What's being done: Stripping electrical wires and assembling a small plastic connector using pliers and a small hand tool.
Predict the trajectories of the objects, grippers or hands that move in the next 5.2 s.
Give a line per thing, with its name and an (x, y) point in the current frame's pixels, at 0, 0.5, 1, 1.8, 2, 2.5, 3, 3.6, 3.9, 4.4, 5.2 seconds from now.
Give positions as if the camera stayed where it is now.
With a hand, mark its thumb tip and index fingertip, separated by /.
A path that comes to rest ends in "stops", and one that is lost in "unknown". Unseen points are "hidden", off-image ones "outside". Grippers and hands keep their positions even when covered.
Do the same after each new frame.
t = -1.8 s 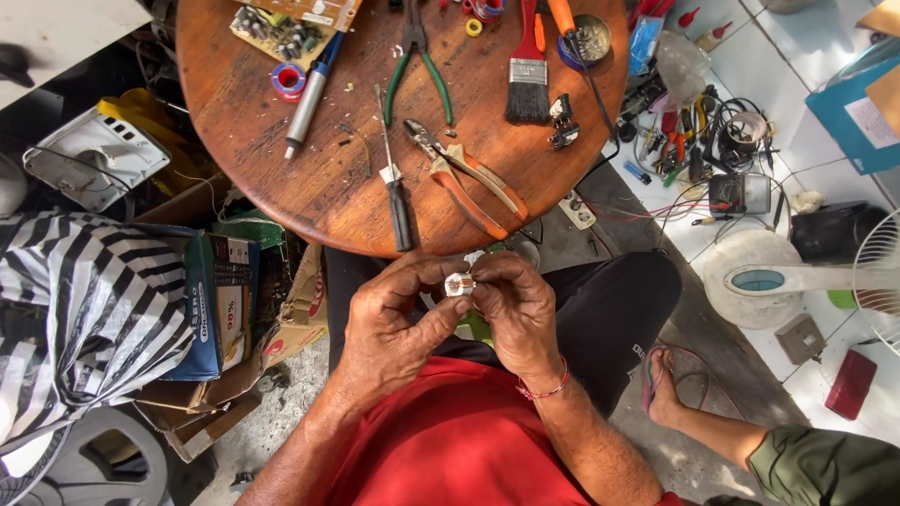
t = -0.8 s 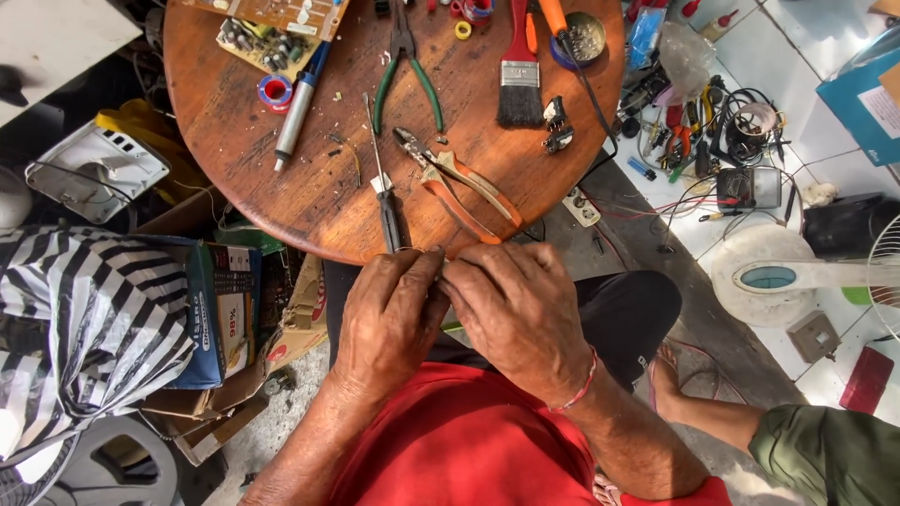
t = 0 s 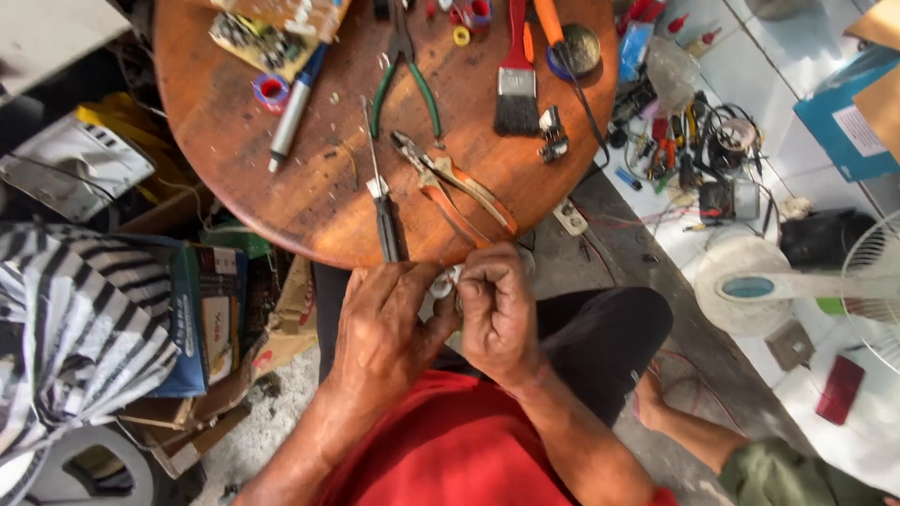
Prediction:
small white plastic ring core: (442, 285) (442, 302) (443, 319) (410, 277) (419, 280) (380, 256) (380, 264) (393, 283) hidden hidden hidden
thin copper wire: (459, 284) (456, 318) (453, 355) (444, 288) (445, 273) (381, 308) (394, 298) (412, 284) (474, 153) (731, 4) (557, 203)
left hand: (451, 283)/(445, 267) (446, 284)/(449, 263) (440, 319)/(454, 304) (413, 291)/(424, 268) (425, 291)/(435, 264) (384, 266)/(381, 239) (381, 274)/(394, 250) (408, 292)/(416, 279) (427, 281)/(441, 290) (429, 221)/(480, 220) (429, 187)/(467, 215)
right hand: (474, 274)/(469, 279) (452, 275)/(453, 273) (470, 312)/(486, 335) (549, 267)/(537, 236) (445, 322)/(442, 290) (381, 391)/(390, 359) (468, 306)/(436, 255) (435, 278)/(403, 273) (485, 239)/(450, 225) (634, 192)/(603, 188) (574, 252)/(549, 249)

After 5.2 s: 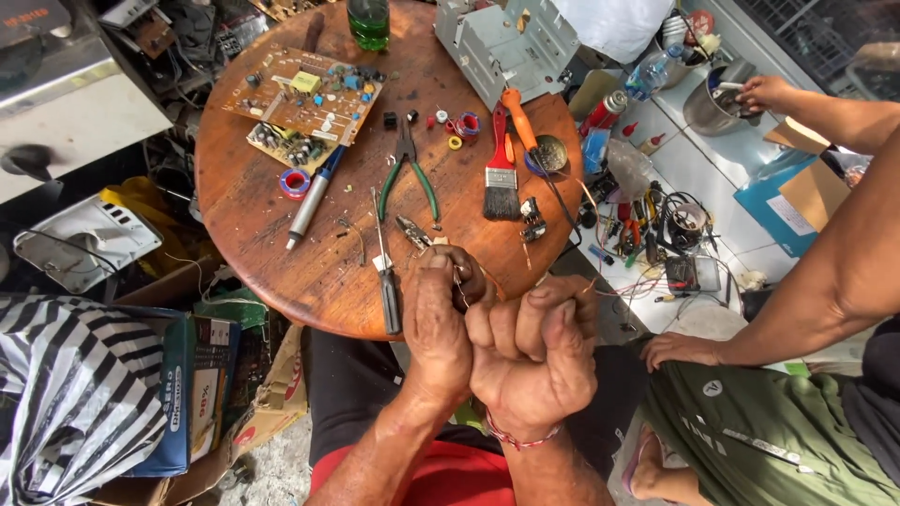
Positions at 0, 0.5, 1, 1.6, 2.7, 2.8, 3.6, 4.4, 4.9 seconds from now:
small white plastic ring core: hidden (423, 269) (449, 303) (439, 303) (432, 303) (431, 303) (433, 323) (438, 328) (442, 341)
thin copper wire: (541, 274) (477, 299) (523, 223) hidden (480, 303) (493, 296) (410, 334) (463, 331) (488, 358)
left hand: (438, 261)/(469, 284) (392, 254)/(429, 261) (457, 315)/(453, 284) (444, 315)/(443, 282) (433, 319)/(417, 307) (432, 319)/(417, 306) (439, 335)/(425, 314) (434, 329)/(441, 320) (446, 351)/(440, 331)
right hand: (557, 311)/(538, 308) (549, 303)/(543, 285) (481, 311)/(480, 276) (481, 330)/(444, 303) (468, 324)/(463, 311) (462, 320)/(458, 308) (457, 327)/(465, 332) (483, 338)/(472, 333) (463, 339)/(450, 341)

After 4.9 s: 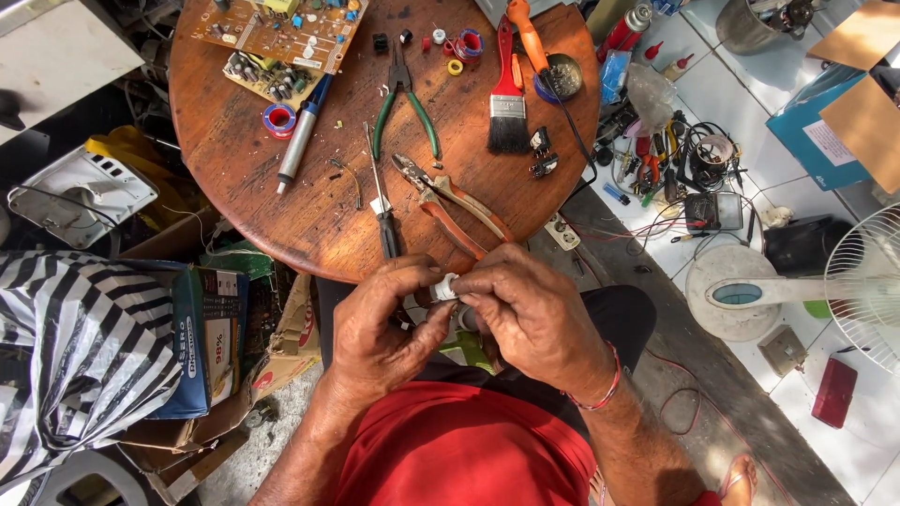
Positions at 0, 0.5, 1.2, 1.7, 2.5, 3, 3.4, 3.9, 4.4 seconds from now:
small white plastic ring core: (444, 288) (431, 274) (435, 282) (429, 283) (400, 263) (433, 279) (436, 286) (452, 301) (440, 285)
thin copper wire: (494, 305) (521, 332) (455, 297) (447, 294) (440, 404) (482, 424) (464, 412) (469, 442) (472, 444)
left hand: (449, 299)/(442, 277) (430, 284)/(425, 266) (431, 297)/(423, 269) (428, 295)/(422, 269) (399, 277)/(394, 255) (417, 284)/(410, 261) (433, 297)/(429, 274) (455, 311)/(455, 292) (440, 295)/(436, 271)
right hand: (467, 285)/(452, 287) (488, 276)/(481, 268) (449, 311)/(442, 330) (451, 297)/(448, 286) (497, 393)/(464, 305) (447, 321)/(437, 321) (486, 283)/(477, 278) (479, 311)/(467, 311) (497, 281)/(506, 263)

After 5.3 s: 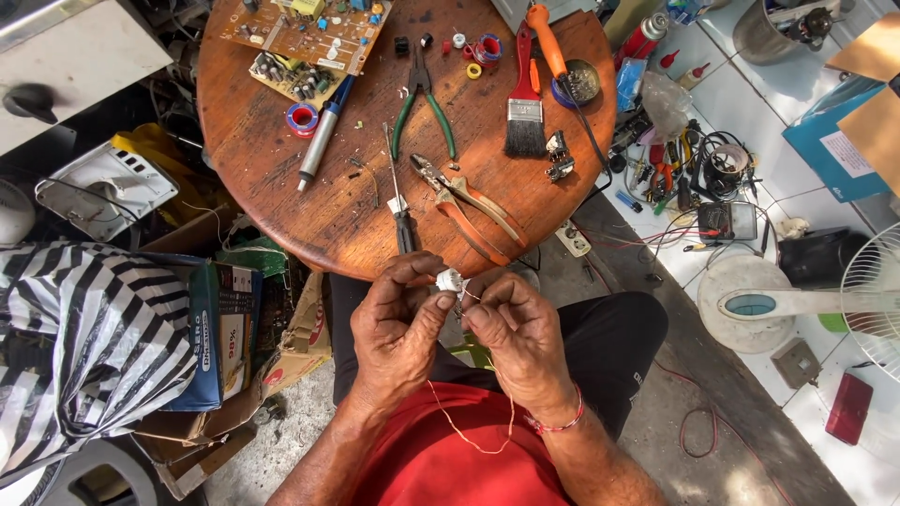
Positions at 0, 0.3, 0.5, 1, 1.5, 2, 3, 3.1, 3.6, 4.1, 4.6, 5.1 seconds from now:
small white plastic ring core: (450, 281) (444, 277) (435, 271) (460, 288) (466, 288) (441, 271) (411, 274) (406, 270) (368, 228) (374, 181) (373, 191) (383, 182)
thin copper wire: (489, 447) (477, 448) (474, 415) (486, 427) (474, 431) (485, 388) (492, 303) (506, 288) (662, 321) (599, 309) (553, 325) (550, 313)
left hand: (448, 292)/(434, 260) (450, 290)/(442, 258) (450, 287)/(435, 258) (463, 302)/(458, 277) (467, 305)/(473, 275) (447, 284)/(439, 267) (407, 282)/(417, 264) (402, 272)/(410, 257) (378, 233)/(358, 224) (376, 187)/(367, 176) (374, 201)/(362, 185) (387, 191)/(381, 184)
right hand: (472, 308)/(477, 315) (476, 310)/(460, 307) (492, 299)/(481, 294) (483, 290)/(473, 287) (481, 288)/(489, 279) (452, 295)/(454, 286) (527, 315)/(529, 322) (550, 312)/(555, 312) (733, 309)/(736, 307) (605, 301)/(606, 302) (553, 323)/(556, 324) (554, 319)/(548, 317)

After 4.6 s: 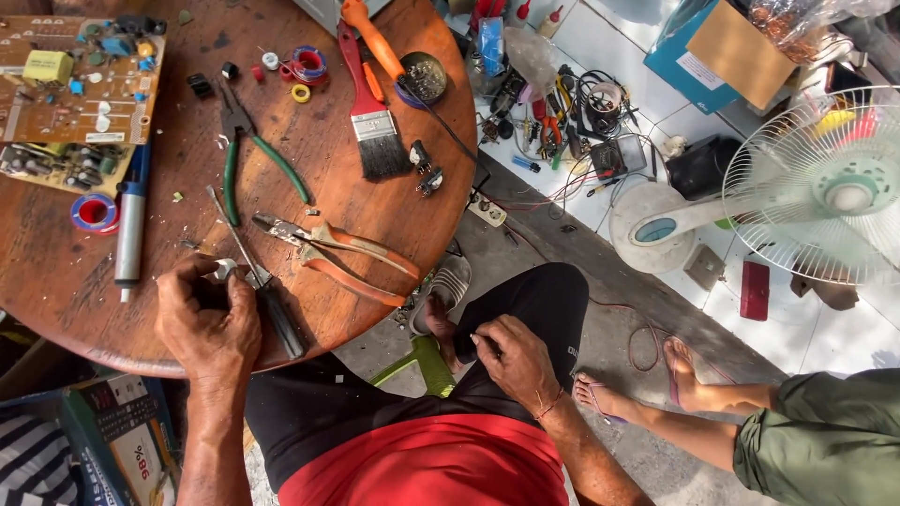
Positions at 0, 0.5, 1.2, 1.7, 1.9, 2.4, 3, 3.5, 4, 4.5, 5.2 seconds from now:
thin copper wire: (475, 339) (467, 330) (441, 367) (437, 378) (439, 390) (461, 465) (439, 478) (407, 423) (398, 386) (420, 338) (375, 339)
left hand: (232, 278)/(209, 267) (241, 266)/(230, 262) (433, 371)/(444, 363) (421, 385)/(426, 398) (427, 411)/(435, 401) (432, 394)/(435, 375) (408, 392)/(401, 399) (368, 366)/(412, 347) (316, 311)/(349, 314) (393, 389)/(400, 404) (327, 319)/(359, 320)
right hand: (474, 336)/(479, 335) (473, 335)/(467, 336) (450, 369)/(451, 356) (455, 376)/(455, 372) (437, 396)/(425, 377) (429, 404)/(419, 348) (408, 402)/(387, 371) (421, 393)/(382, 371) (429, 399)/(423, 394) (463, 327)/(459, 320) (420, 359)/(414, 352)

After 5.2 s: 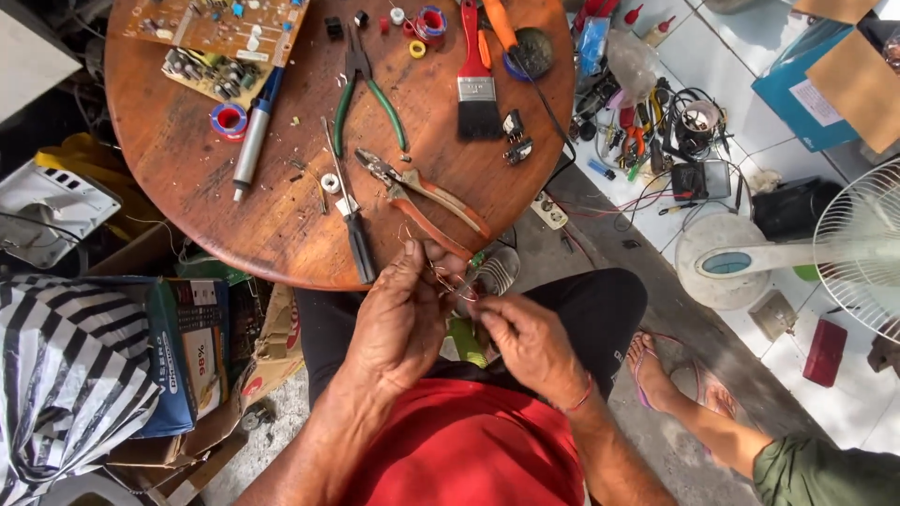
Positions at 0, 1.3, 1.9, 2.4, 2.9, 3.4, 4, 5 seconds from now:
small white plastic ring core: (330, 183) (330, 183) (330, 183) (330, 183) (330, 183) (330, 183) (330, 183) (331, 143)
thin copper wire: (447, 278) (473, 289) (462, 340) (497, 303) (531, 305) hidden hidden hidden
left hand: (413, 246)/(441, 253) (446, 295)/(453, 272) (437, 321)/(439, 306) (468, 327)/(464, 310) (510, 331)/(516, 322) (443, 352)/(443, 336) (363, 337)/(318, 295) (319, 191)/(291, 153)
right hand: (482, 309)/(477, 303) (520, 316)/(514, 313) (475, 359)/(489, 363) (497, 341)/(484, 314) (513, 339)/(505, 333) (650, 334)/(650, 333) (579, 210)/(585, 190) (329, 152)/(325, 140)

